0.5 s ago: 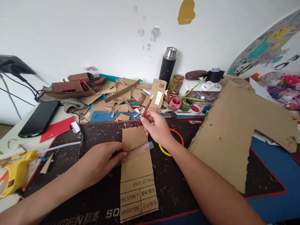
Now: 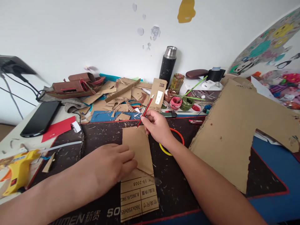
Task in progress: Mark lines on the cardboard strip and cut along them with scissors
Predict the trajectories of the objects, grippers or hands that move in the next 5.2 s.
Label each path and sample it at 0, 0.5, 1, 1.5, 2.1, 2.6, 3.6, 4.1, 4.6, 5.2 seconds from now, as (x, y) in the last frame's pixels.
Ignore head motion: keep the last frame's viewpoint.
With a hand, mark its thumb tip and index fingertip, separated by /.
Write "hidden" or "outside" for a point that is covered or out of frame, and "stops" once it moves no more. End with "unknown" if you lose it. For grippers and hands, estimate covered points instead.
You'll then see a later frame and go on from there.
red pencil: (145, 111) (144, 113) (146, 112) (146, 111) (145, 111) (146, 111) (136, 122) (137, 122) stops
clear plastic ruler: (137, 167) (143, 175) (149, 166) (151, 166) (142, 168) (137, 173) (122, 176) (124, 172) (123, 170) (124, 167)
printed cardboard strip: (138, 172) (126, 174) (133, 172) (136, 171) stops
left hand: (120, 162)/(120, 171) (128, 165)/(140, 162) (100, 186)/(119, 172) (134, 175)/(139, 155) (129, 171)/(133, 159) (128, 166)/(124, 165) (111, 163)/(117, 151) (116, 161)/(120, 142) (114, 160)/(119, 142) (115, 157)/(119, 138)
right hand: (130, 117)/(133, 120) (130, 118)/(132, 120) (131, 118)/(133, 120) (129, 118)/(134, 120) (129, 119)/(133, 121) (129, 117)/(134, 121) (122, 126)/(126, 130) (123, 126)/(126, 130) (124, 127)/(126, 128) (123, 129)/(125, 129)

